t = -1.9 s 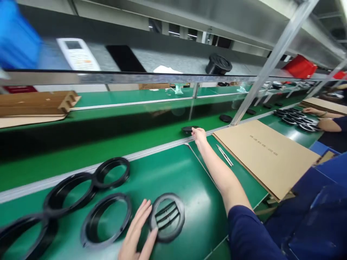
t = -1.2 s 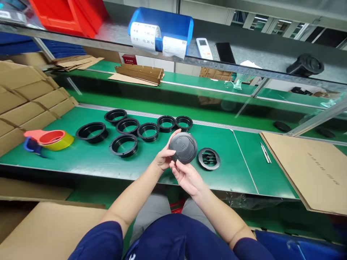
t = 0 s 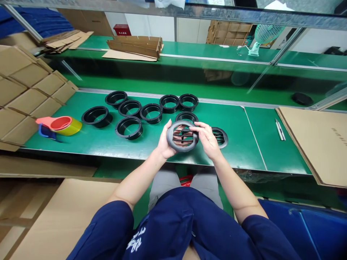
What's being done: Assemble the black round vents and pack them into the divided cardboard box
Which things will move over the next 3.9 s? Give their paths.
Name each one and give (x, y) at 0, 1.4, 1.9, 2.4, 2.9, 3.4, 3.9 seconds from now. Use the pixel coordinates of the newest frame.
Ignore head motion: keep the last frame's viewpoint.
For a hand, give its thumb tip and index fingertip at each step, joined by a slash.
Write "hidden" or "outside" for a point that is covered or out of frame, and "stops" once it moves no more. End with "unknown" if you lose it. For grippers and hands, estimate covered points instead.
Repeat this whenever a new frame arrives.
black round louvered vent: (182, 136) (176, 135) (178, 137) (176, 140) (182, 121) (183, 124) (166, 140)
black plastic mounting ring: (187, 119) (187, 119) (187, 119) (187, 119) (187, 119) (182, 127) (170, 144)
left hand: (171, 121)/(186, 127) (163, 119)/(180, 123) (165, 121)/(182, 126) (169, 124)/(182, 128) (158, 125)/(162, 127) (167, 127)/(168, 127) (166, 155)/(155, 129)
right hand: (201, 132)/(190, 129) (194, 136)/(186, 124) (198, 136)/(188, 126) (172, 157)/(174, 129) (178, 128)/(182, 111) (179, 120)/(182, 112) (167, 134)/(170, 123)

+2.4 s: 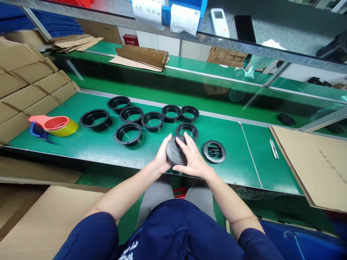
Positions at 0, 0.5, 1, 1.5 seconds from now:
black round louvered vent: (177, 151) (183, 132) (183, 135) (167, 151)
black plastic mounting ring: (187, 132) (187, 132) (180, 138) (159, 163)
left hand: (171, 135)/(184, 139) (159, 134)/(162, 136) (168, 137)/(168, 137) (166, 166)/(157, 139)
right hand: (172, 169)/(176, 141) (178, 138)/(184, 122) (180, 131)/(184, 123) (169, 144)/(172, 134)

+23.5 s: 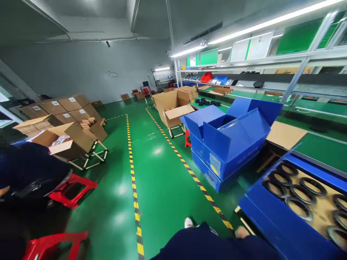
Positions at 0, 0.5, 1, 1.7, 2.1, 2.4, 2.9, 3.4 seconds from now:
black round louvered vent: hidden (157, 149) (170, 116) (179, 106) (190, 108) (193, 100) (200, 97) (209, 96)

